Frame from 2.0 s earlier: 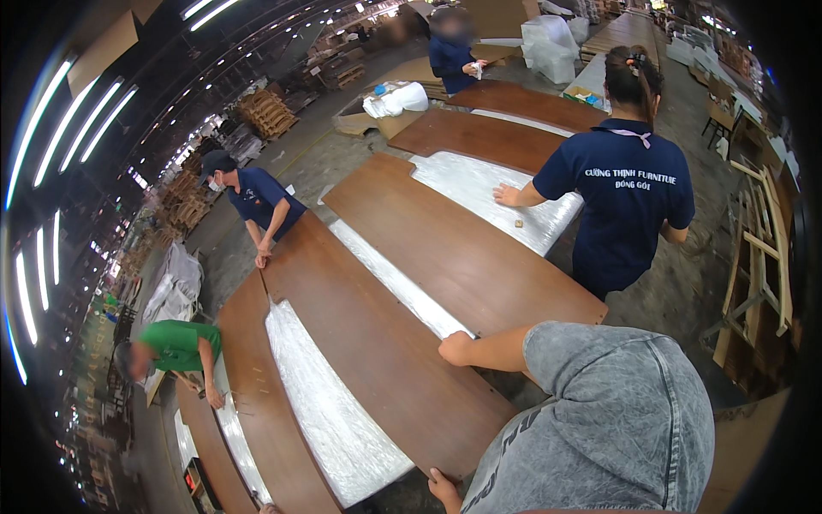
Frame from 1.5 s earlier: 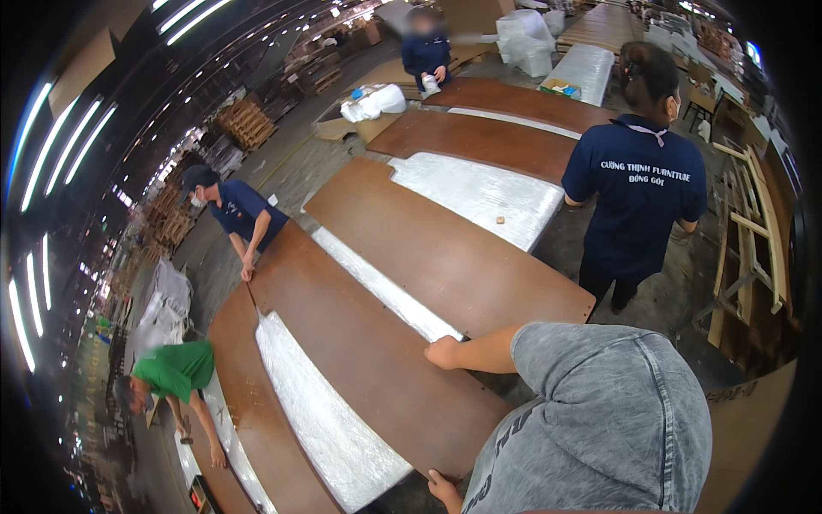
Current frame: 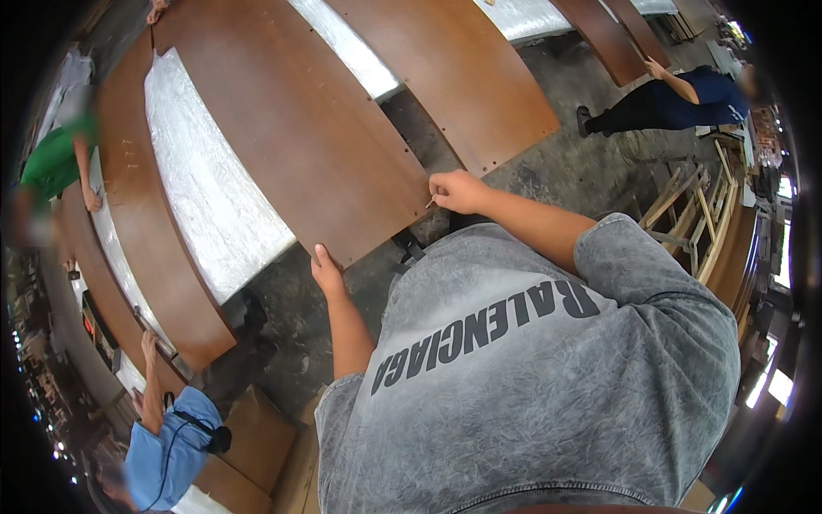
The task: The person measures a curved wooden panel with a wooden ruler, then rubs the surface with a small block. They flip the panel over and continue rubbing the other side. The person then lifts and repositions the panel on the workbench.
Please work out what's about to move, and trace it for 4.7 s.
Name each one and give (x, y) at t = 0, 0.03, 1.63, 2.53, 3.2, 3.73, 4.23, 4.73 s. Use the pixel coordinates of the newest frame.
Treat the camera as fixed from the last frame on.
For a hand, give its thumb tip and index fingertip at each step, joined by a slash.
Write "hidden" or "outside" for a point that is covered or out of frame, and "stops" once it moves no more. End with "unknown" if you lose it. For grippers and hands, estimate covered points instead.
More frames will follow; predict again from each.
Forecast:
thin stick-like hand tool: (430, 200) (430, 202) hidden hidden hidden (411, 197) (337, 260) hidden
left hand: (318, 243)/(322, 242) (317, 242)/(321, 241) (326, 236)/(337, 235) (323, 231)/(334, 231) (321, 232)/(328, 231) (319, 233)/(326, 231) (318, 233)/(330, 225) (321, 232)/(334, 223)
right hand: (438, 196)/(439, 191) (436, 195)/(437, 189) (429, 205)/(440, 193) (431, 197)/(431, 185) (427, 197)/(427, 186) (409, 201)/(408, 193) (339, 253)/(337, 247) (339, 261)/(336, 249)

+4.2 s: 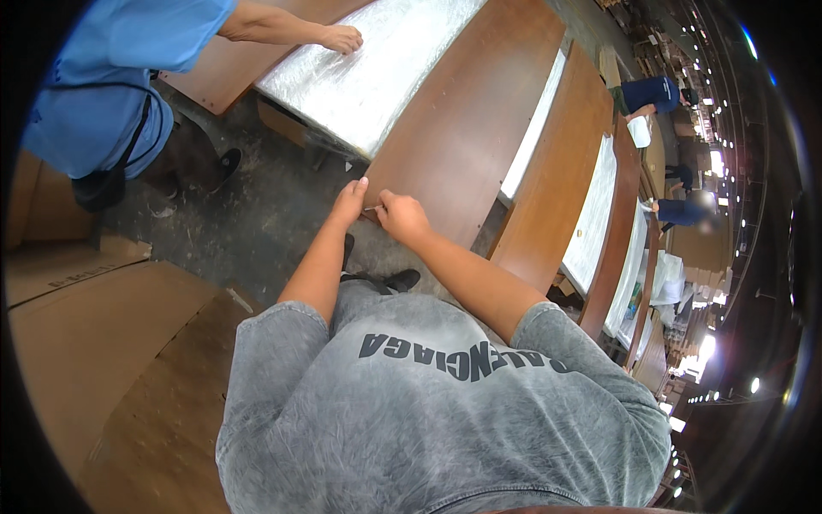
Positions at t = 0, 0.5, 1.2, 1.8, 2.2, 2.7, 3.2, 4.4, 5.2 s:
small tan block: (579, 233) (579, 233) (579, 233) (579, 233) (579, 233) (579, 233) (579, 233) (579, 233) (605, 286)
thin stick-like hand tool: (370, 208) hidden hidden hidden hidden hidden hidden (503, 354) hidden
left hand: (363, 177)/(366, 185) (364, 179)/(369, 188) (366, 178)/(372, 184) (365, 179)/(373, 187) (364, 179)/(371, 185) (360, 179)/(368, 186) (358, 180)/(354, 175) (492, 307)/(494, 311) (567, 229)/(563, 213)
right hand: (379, 208)/(383, 204) (366, 210)/(375, 203) (367, 211)/(374, 204) (369, 216)/(372, 205) (369, 215)/(368, 196) (371, 220)/(368, 203) (394, 217)/(391, 212) (507, 352)/(498, 355) (485, 405)/(481, 405)

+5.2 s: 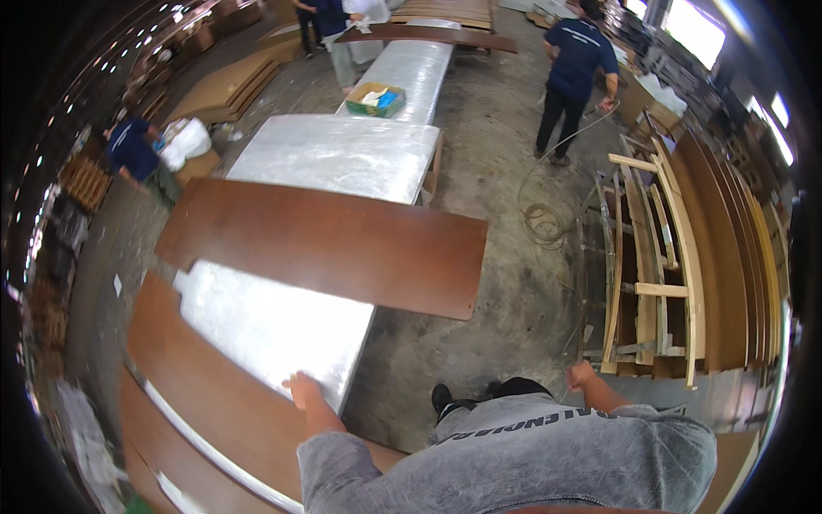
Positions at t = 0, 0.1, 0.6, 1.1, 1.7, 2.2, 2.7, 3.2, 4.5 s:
small tan block: (342, 315) (350, 305) (394, 251) (430, 141) (393, 123) stops
left hand: (300, 373)/(285, 384) (296, 376)/(285, 388) (368, 269)/(383, 261) (418, 141)/(419, 143) (389, 130)/(387, 138) (389, 131)/(390, 133) (448, 195)/(448, 200) (426, 322)/(421, 334) (374, 238)/(384, 241)
right hand: (564, 373)/(564, 378) (556, 355)/(556, 361) (547, 266)/(549, 274) (567, 242)/(567, 242) (557, 154)/(560, 159) (565, 200)/(562, 200) (524, 169)/(524, 173) (472, 198)/(476, 204) (553, 152)/(562, 163)

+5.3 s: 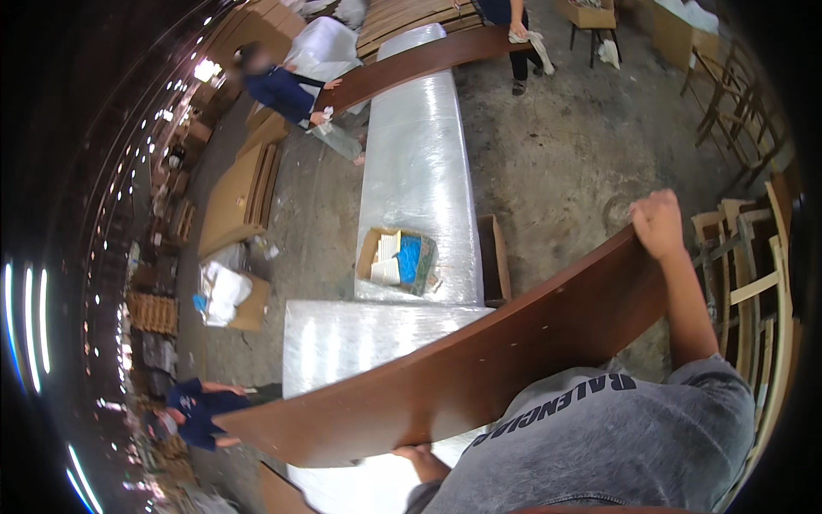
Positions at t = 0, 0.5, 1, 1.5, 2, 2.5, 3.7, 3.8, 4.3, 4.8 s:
left hand: (388, 441)/(401, 421) (435, 341)/(446, 317) (450, 216)/(460, 212) (443, 167)/(461, 172) (448, 156)/(468, 169) (455, 148)/(474, 160) (463, 147)/(471, 157) (498, 165)/(506, 173) (581, 256)/(582, 254) (641, 326)/(642, 319)
right hand: (639, 207)/(647, 214) (636, 93)/(641, 102) (668, 78)/(673, 83) (646, 42)/(653, 48) (594, 50)/(604, 55) (563, 66)/(582, 70) (506, 75)/(505, 70) (508, 88)/(502, 81) (506, 148)/(501, 144) (415, 238)/(411, 230)

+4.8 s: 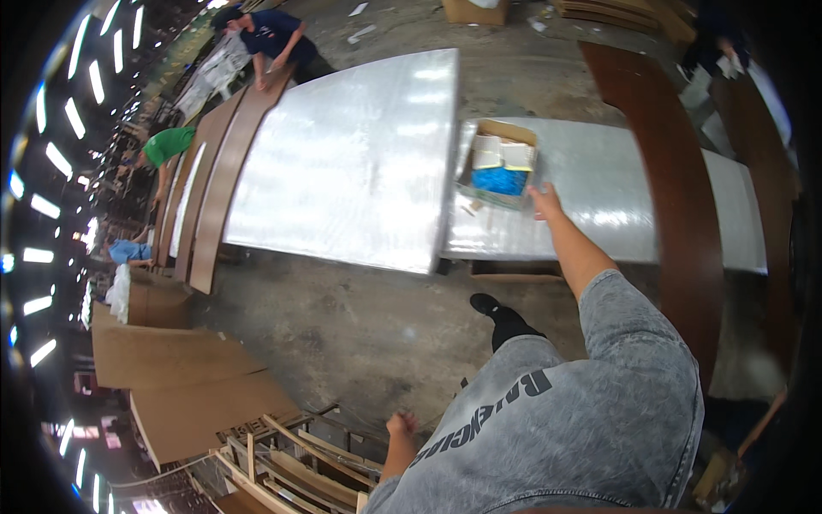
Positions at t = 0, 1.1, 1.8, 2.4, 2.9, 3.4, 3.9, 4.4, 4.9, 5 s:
lighter brown notched wooden panel: (227, 173) (227, 173) (227, 173) (229, 198) (248, 190) (261, 196) (257, 220) (258, 224) (304, 248) (317, 250)
left hand: (400, 409)/(407, 411) (301, 372)/(310, 372) (241, 342)/(248, 344) (195, 276)/(197, 276) (213, 239)/(212, 234) (227, 216)/(235, 222) (236, 171)/(247, 174) (246, 181)/(259, 188) (281, 190)/(296, 199) (293, 188)/(310, 198)
right hand: (529, 187)/(543, 183) (317, 234)/(328, 209) (278, 221)/(288, 214) (226, 265)/(232, 268) (240, 260)/(248, 267) (250, 275)/(262, 287) (226, 335)/(230, 343) (200, 367)/(198, 368) (247, 440)/(249, 441) (262, 453)/(264, 452)

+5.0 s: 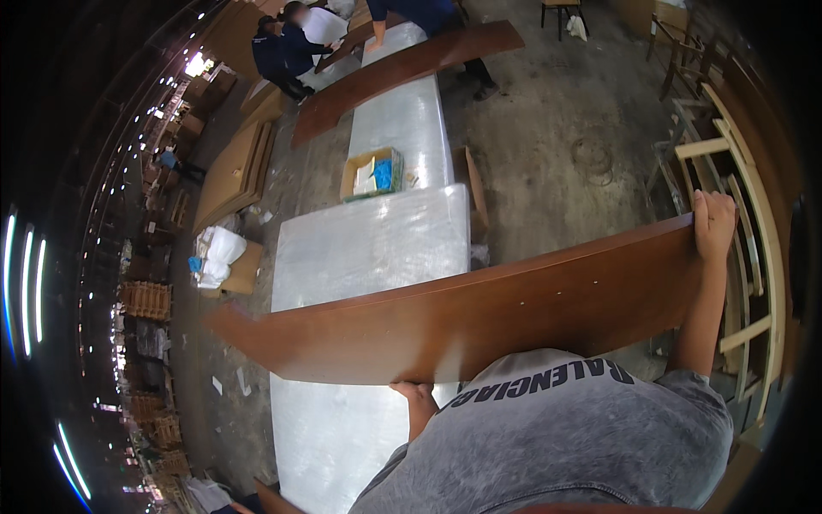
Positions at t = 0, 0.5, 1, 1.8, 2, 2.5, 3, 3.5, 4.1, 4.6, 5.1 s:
lighter brown notched wooden panel: (462, 324) (448, 197) (430, 96) (416, 75) (414, 79) (415, 90) (417, 64) (425, 89) (423, 104) (419, 102) (429, 102)
small cardboard box with blue and white supplies: (372, 175) (372, 175) (372, 175) (372, 175) (372, 175) (372, 175) (372, 175) (372, 175) (372, 175) (359, 187) (366, 237)
left hand: (386, 373)/(402, 356) (386, 259)/(402, 246) (398, 148)/(411, 137) (401, 137)/(410, 129) (399, 144)/(409, 138) (401, 158)/(411, 161) (381, 57)/(379, 60) (405, 63)/(406, 73) (401, 164)/(418, 167) (384, 201)/(389, 198) (393, 231)/(403, 234)
right hand: (696, 193)/(701, 206) (650, 72)/(654, 79) (631, 22)/(635, 33) outside outside outside outside/(552, 2) (546, 12)/(556, 17) (541, 16)/(551, 20) stops

